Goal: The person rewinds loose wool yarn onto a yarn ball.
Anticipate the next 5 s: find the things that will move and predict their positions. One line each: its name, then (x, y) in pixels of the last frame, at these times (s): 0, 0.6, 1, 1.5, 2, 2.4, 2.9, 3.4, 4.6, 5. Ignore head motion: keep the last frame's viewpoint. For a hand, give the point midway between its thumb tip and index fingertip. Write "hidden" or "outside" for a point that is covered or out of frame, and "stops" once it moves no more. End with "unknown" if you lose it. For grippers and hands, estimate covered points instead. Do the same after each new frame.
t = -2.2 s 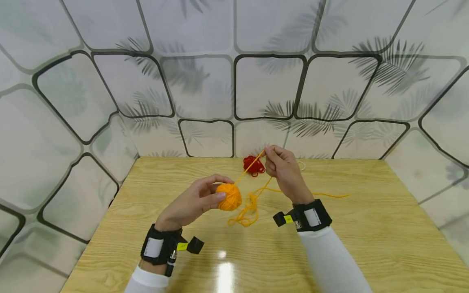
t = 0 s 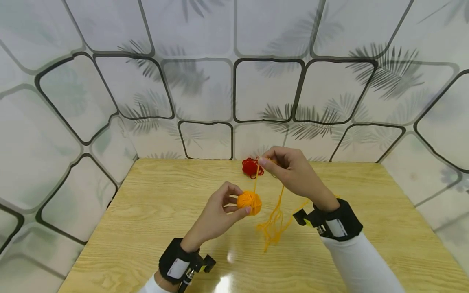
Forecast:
orange yarn ball: (249, 203) (243, 196) (232, 176) (237, 180) (248, 209) (245, 204) (223, 169) (237, 191) (229, 177) (232, 184)
left hand: (246, 202) (240, 196) (231, 177) (240, 178) (248, 204) (243, 201) (224, 169) (238, 189) (226, 177) (231, 181)
right hand: (260, 165) (245, 185) (242, 205) (251, 218) (259, 178) (243, 192) (244, 223) (257, 205) (241, 216) (247, 218)

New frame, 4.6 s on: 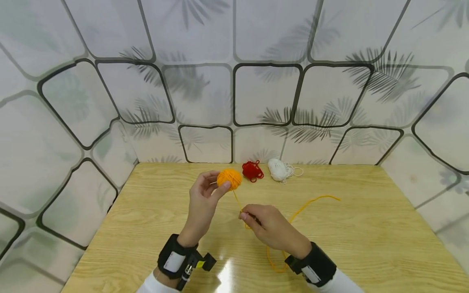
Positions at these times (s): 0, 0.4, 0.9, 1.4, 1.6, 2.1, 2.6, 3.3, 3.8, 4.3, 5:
orange yarn ball: (229, 180) (232, 186) (252, 217) (248, 205) (238, 189) (234, 191) (251, 221) (234, 184) (233, 185) (252, 220) (235, 187)
left hand: (226, 180) (232, 184) (252, 212) (244, 202) (235, 189) (236, 191) (250, 215) (230, 184) (233, 186) (249, 216) (226, 185)
right hand: (241, 219) (247, 220) (259, 183) (249, 202) (243, 216) (253, 214) (261, 181) (243, 212) (247, 221) (262, 189) (251, 199)

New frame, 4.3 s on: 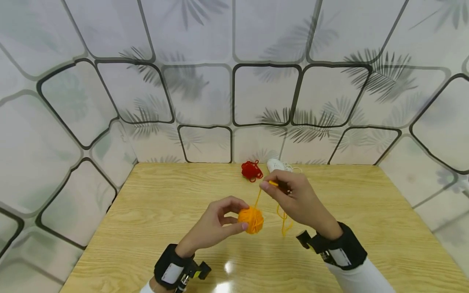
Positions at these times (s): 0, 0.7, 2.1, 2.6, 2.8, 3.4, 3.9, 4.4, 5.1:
orange yarn ball: (251, 220) (234, 186) (250, 225) (195, 166) (178, 160) (173, 163) (254, 194) (255, 197) (246, 195)
left hand: (248, 215) (225, 185) (248, 209) (192, 165) (174, 160) (172, 163) (249, 190) (253, 195) (247, 196)
right hand: (261, 189) (250, 198) (255, 193) (284, 193) (306, 191) (335, 197) (254, 185) (252, 203) (267, 204)

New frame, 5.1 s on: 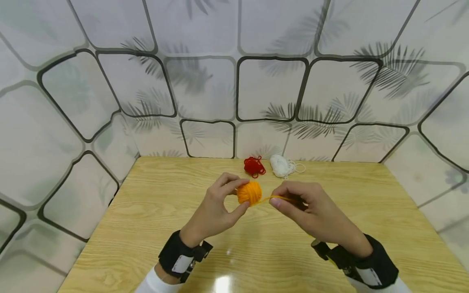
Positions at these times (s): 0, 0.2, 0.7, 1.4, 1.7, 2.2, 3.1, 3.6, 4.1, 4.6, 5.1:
orange yarn ball: (249, 193) (256, 204) (264, 216) (246, 191) (259, 215) (269, 229) (248, 199) (266, 235) (252, 205) (248, 189) (259, 219)
left hand: (250, 193) (257, 201) (257, 202) (247, 192) (260, 213) (262, 212) (249, 197) (266, 227) (245, 194) (248, 187) (259, 215)
right hand: (272, 203) (273, 183) (258, 187) (264, 216) (273, 181) (262, 183) (272, 225) (271, 187) (260, 199) (255, 223) (261, 191)

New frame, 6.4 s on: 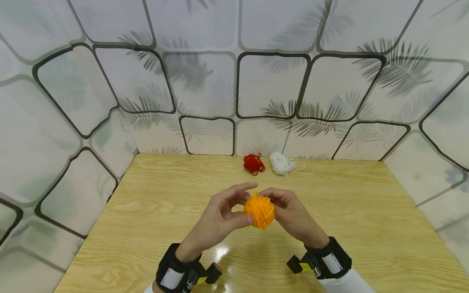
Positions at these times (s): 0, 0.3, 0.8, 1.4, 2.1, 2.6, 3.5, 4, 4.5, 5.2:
orange yarn ball: (259, 211) (257, 206) (250, 197) (251, 201) (249, 205) (243, 200) (226, 167) (227, 168) stops
left hand: (256, 202) (256, 199) (249, 192) (252, 196) (250, 201) (248, 198) (227, 166) (227, 167) (229, 164) (227, 191)
right hand: (258, 202) (257, 205) (258, 220) (256, 214) (247, 197) (244, 190) (255, 209) (256, 209) (261, 203) (287, 199)

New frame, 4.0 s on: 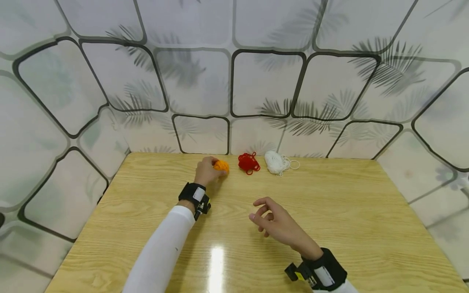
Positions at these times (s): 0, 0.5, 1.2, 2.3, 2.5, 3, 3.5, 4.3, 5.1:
red yarn ball: (247, 162) (247, 162) (247, 162) (247, 162) (247, 162) (247, 162) (249, 163) (253, 191) (229, 213)
left hand: (222, 166) (224, 164) (221, 192) (222, 192) (233, 184) (246, 163) (248, 165) (251, 193) (232, 213)
right hand: (251, 210) (256, 203) (282, 199) (276, 206) (269, 196) (259, 171) (249, 164) (254, 196) (286, 226)

